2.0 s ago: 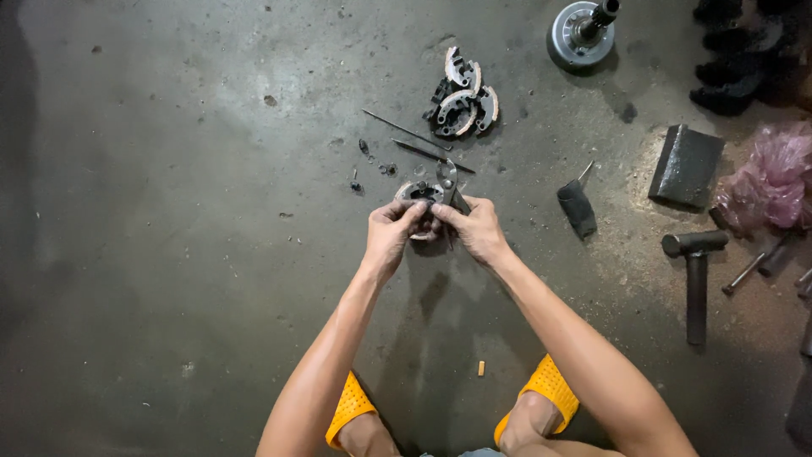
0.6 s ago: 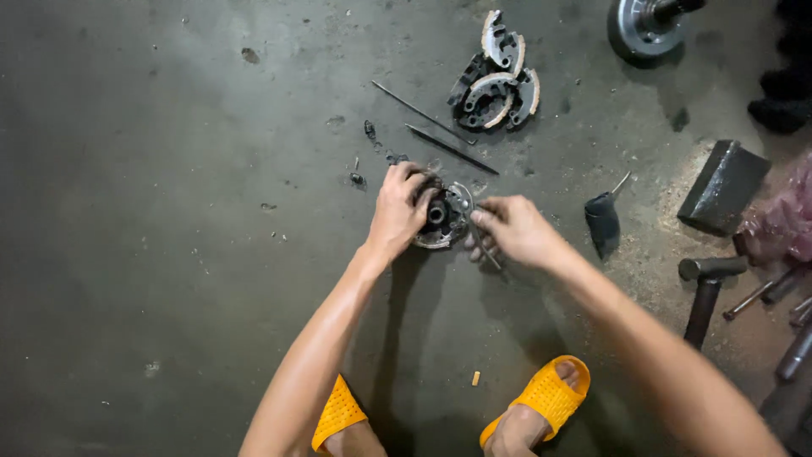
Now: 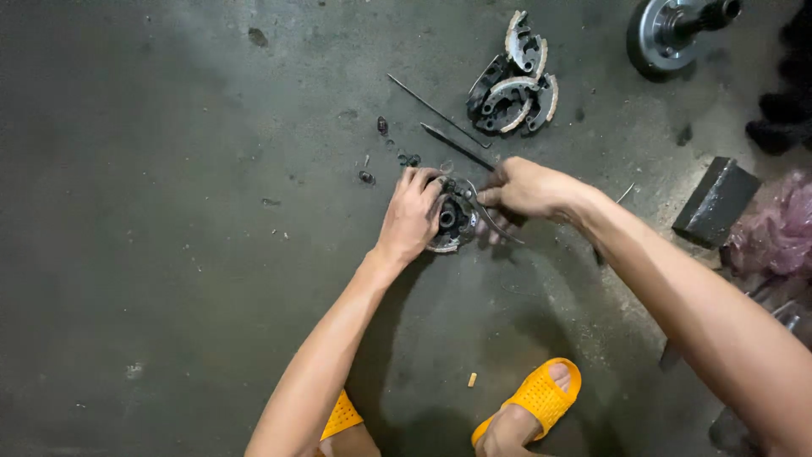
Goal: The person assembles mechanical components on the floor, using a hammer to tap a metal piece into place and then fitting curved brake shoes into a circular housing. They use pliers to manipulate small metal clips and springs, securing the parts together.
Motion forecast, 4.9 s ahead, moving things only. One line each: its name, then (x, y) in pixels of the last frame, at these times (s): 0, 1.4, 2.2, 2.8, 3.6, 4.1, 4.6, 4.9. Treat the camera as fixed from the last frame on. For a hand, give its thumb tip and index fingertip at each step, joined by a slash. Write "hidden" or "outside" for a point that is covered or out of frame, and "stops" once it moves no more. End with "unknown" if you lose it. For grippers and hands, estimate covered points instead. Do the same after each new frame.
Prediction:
metal pliers: (483, 212) (479, 197) (472, 155) (519, 164) (454, 196) (459, 201) (458, 199) (465, 231)
small metal clip: hidden hidden (406, 143) (415, 153) (428, 167) hidden hidden hidden
left hand: (446, 196)/(445, 186) (446, 196)/(446, 187) (444, 240)/(423, 172) (382, 137)/(387, 135) (429, 174)/(429, 166) (448, 191)/(450, 189) (453, 197)/(451, 199) (426, 197)/(425, 194)
right hand: (480, 196)/(479, 213) (480, 192)/(489, 212) (470, 170)/(468, 177) (504, 180)/(496, 188) (459, 206)/(449, 229) (465, 215)/(456, 227) (465, 210)/(459, 238) (466, 225)/(453, 238)

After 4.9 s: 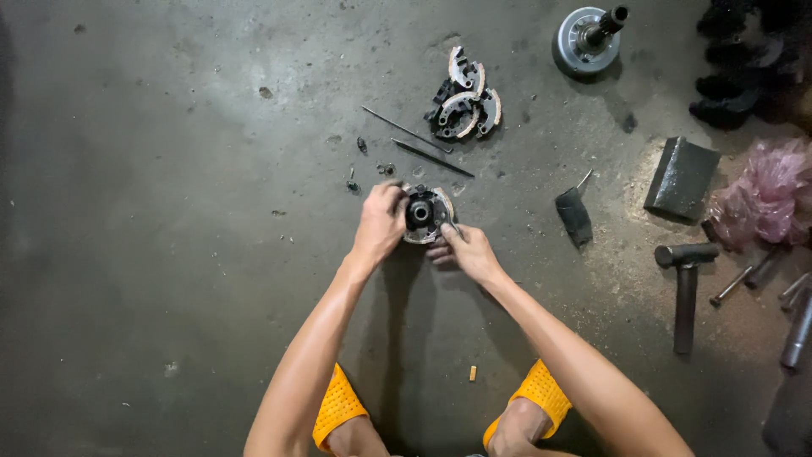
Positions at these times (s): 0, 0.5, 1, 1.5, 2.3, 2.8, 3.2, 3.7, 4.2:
metal pliers: (450, 231) (476, 171) (477, 179) (481, 173) (461, 175) (453, 199) stops
left hand: (403, 199)/(403, 197) (397, 222)/(391, 228) (411, 183)/(412, 183) (412, 186)/(411, 185) (426, 189)/(419, 187) stops
right hand: (449, 224)/(442, 239) (472, 182)/(473, 201) (473, 190)/(468, 207) (476, 183)/(473, 200) (460, 184)/(458, 187) (453, 183)/(453, 200) (452, 181)/(456, 199) stops

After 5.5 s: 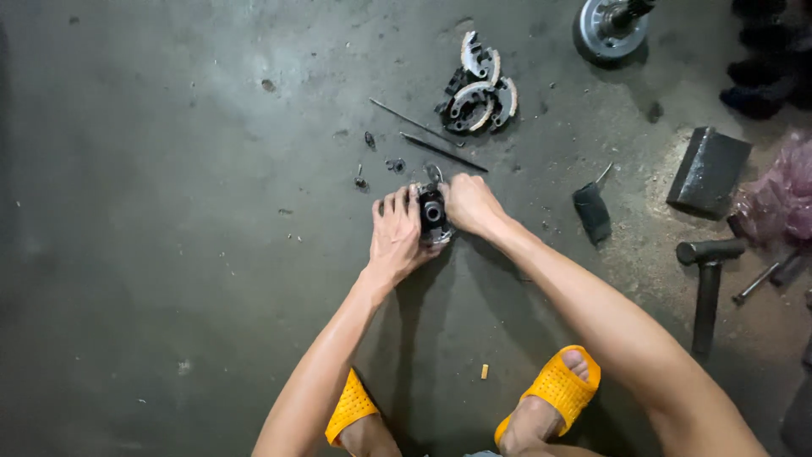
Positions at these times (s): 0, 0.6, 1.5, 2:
metal pliers: (438, 179) (496, 166) (436, 186) (431, 192)
small metal clip: (390, 165) (388, 166) (422, 175) hidden
left hand: (438, 250)/(412, 188) (381, 172)/(378, 165) (416, 179)/(412, 172) (421, 191)/(420, 185)
right hand: (447, 177)/(451, 189) (484, 176)/(479, 178) (442, 198)/(445, 228) (439, 210)/(444, 220)

